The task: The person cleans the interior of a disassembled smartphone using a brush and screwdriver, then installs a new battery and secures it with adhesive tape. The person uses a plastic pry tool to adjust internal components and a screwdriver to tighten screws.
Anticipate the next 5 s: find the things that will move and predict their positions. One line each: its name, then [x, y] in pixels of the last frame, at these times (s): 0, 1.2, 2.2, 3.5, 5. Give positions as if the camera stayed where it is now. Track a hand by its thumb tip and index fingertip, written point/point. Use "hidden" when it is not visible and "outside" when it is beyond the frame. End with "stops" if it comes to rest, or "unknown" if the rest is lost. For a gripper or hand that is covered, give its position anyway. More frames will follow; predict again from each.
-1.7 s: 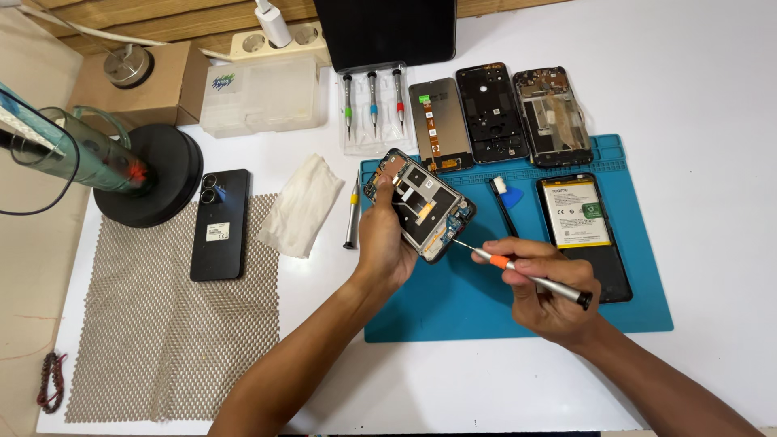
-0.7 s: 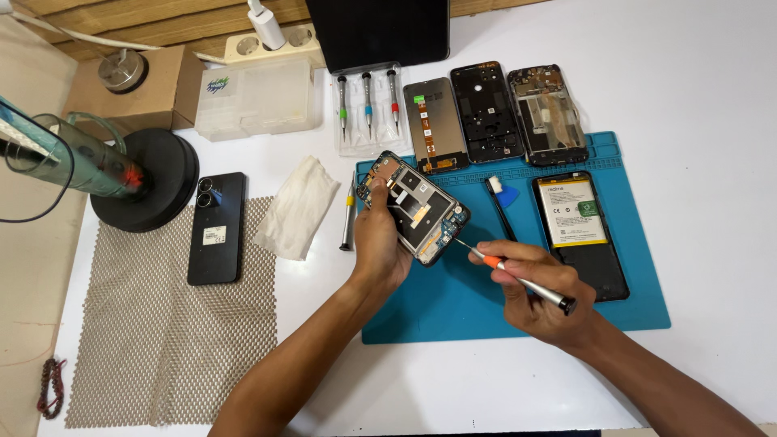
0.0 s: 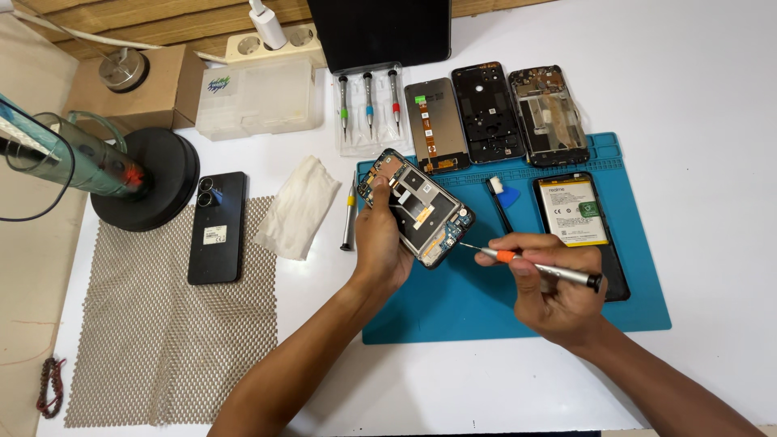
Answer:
silver screwdriver with orange band: [523, 261] [527, 246] [513, 246] [527, 240] [502, 273]
right hand: [517, 269]/[531, 249] [522, 247]/[533, 233] [512, 246]/[522, 235] [520, 236]/[526, 231] [490, 283]/[501, 263]

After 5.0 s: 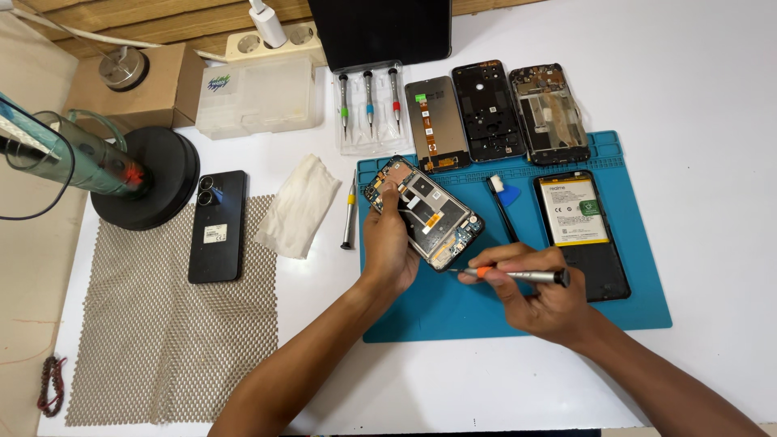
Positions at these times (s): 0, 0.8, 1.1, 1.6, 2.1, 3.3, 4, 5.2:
opened smartphone chassis with copper shield and blue circuit boards: [424, 211] [414, 202] [420, 203] [412, 197] [409, 198] [405, 193] [406, 194] [417, 200]
silver screwdriver with orange band: [501, 273] [471, 246] [454, 287] stops
black brush with white bristles: [507, 222] [507, 222] [502, 221] [513, 222] [470, 257] [480, 259] [485, 260] [512, 250]
left hand: [388, 183]/[412, 188] [379, 164]/[413, 173] [415, 178]/[425, 179] [400, 175]/[415, 176] [396, 177]/[409, 172] [393, 173]/[384, 165] [398, 174]/[386, 165] [413, 176]/[422, 174]
right hand: [490, 283]/[501, 263] [464, 262]/[473, 232] [486, 241]/[497, 228] [506, 228]/[505, 202] [476, 275]/[462, 250] [491, 261]/[469, 251] [498, 262]/[475, 253] [533, 245]/[505, 241]

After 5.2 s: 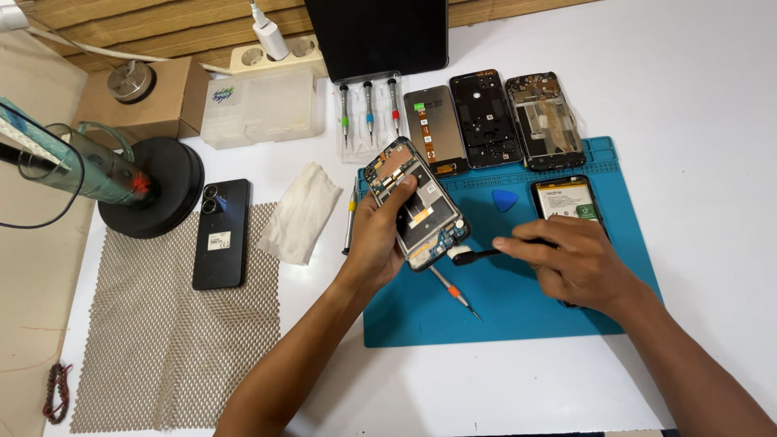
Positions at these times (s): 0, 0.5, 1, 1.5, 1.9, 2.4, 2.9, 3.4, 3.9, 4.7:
opened smartphone chassis with copper shield and blue circuit boards: [415, 204] [414, 209] [424, 227] [433, 239] [440, 239] [446, 247] [450, 251] [463, 246] [455, 255] [442, 250]
black brush with white bristles: [505, 249] [524, 225] [500, 236] [511, 248] [523, 210] [531, 204] [522, 205] [502, 219] [504, 221] [479, 244]
left hand: [411, 180]/[420, 178] [407, 180]/[416, 175] [442, 205]/[440, 192] [454, 221]/[443, 189] [463, 226]/[439, 180] [474, 238]/[423, 182] [475, 243]/[449, 190] [462, 253]/[460, 199] [453, 269]/[468, 205] [438, 247]/[440, 189]
right hand: [530, 246]/[501, 243] [527, 233]/[516, 220] [508, 249]/[488, 230] [527, 251]/[498, 244] [538, 225]/[516, 205] [546, 216]/[526, 197] [531, 217]/[513, 196] [510, 230]/[499, 214] [512, 231]/[500, 218] [511, 258]/[470, 246]

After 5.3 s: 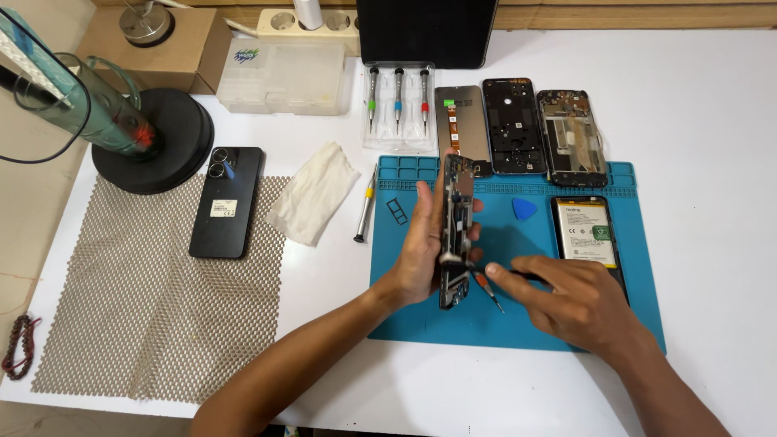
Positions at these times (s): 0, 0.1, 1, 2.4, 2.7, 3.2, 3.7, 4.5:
opened smartphone chassis with copper shield and blue circuit boards: [456, 231] [453, 227] [431, 213] [429, 200] [437, 205] [442, 211] [444, 212] [460, 224]
black brush with white bristles: [500, 271] [500, 284] [494, 289] [514, 274] [508, 277] [503, 278] [515, 276] [494, 286]
left hand: [417, 188]/[455, 162] [413, 180]/[457, 160] [414, 169]/[447, 187] [402, 162]/[463, 161] [412, 165]/[472, 162] [420, 173]/[480, 173] [419, 177]/[481, 177] [446, 192]/[454, 146]
right hand: [522, 281]/[490, 269] [511, 295]/[486, 282] [508, 298]/[487, 287] [521, 288]/[505, 269] [515, 292]/[499, 272] [510, 294]/[491, 275] [521, 289]/[503, 273] [501, 298]/[479, 281]

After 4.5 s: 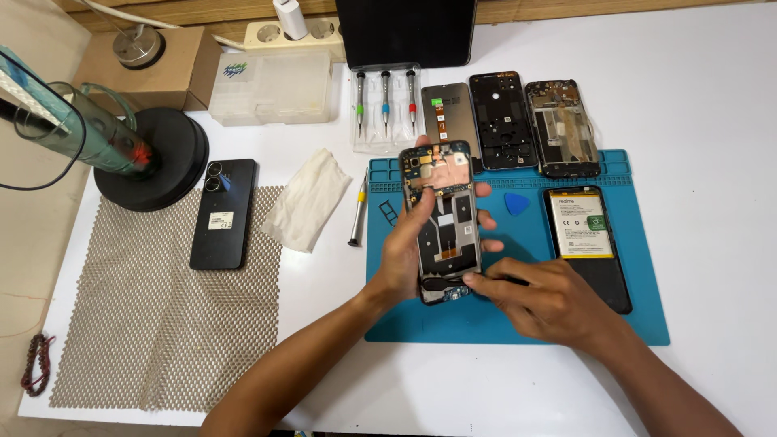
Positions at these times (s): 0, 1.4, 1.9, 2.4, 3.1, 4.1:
opened smartphone chassis with copper shield and blue circuit boards: [442, 222] [454, 235] [452, 232] [446, 228] [445, 226] [440, 222]
black brush with white bristles: [482, 282] [504, 270] [521, 241] stops
left hand: [424, 192]/[432, 145] [416, 193]/[491, 189] [422, 191]/[470, 165] [420, 184]/[456, 151] [419, 187]/[446, 148] [420, 187]/[431, 139]
right hand: [491, 293]/[467, 278] [508, 286]/[486, 273] [527, 256]/[510, 239] stops

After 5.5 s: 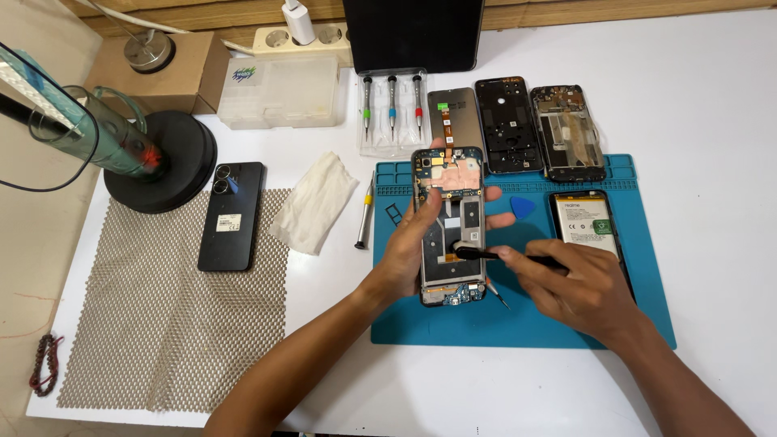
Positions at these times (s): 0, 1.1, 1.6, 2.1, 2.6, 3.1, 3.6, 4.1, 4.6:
opened smartphone chassis with copper shield and blue circuit boards: [450, 226] [472, 249] [454, 229] [455, 229] [459, 226] [462, 233] [476, 251] stops
black brush with white bristles: [512, 257] [544, 237] [583, 206] [633, 199] stops
left hand: [432, 190]/[448, 144] [432, 195]/[506, 201] [413, 180]/[489, 185] [413, 181]/[479, 179] [417, 183]/[481, 179] [430, 192]/[481, 197] [469, 224]/[485, 206] [469, 229]/[488, 213] [469, 234]/[487, 217]
right hand: [521, 269]/[505, 252] [542, 238]/[536, 220] [575, 213]/[583, 191] [618, 195]/[631, 182] [588, 186]/[594, 173] [477, 211]/[503, 162] [488, 240]/[489, 217] [493, 243]/[493, 213] [493, 243]/[492, 213]

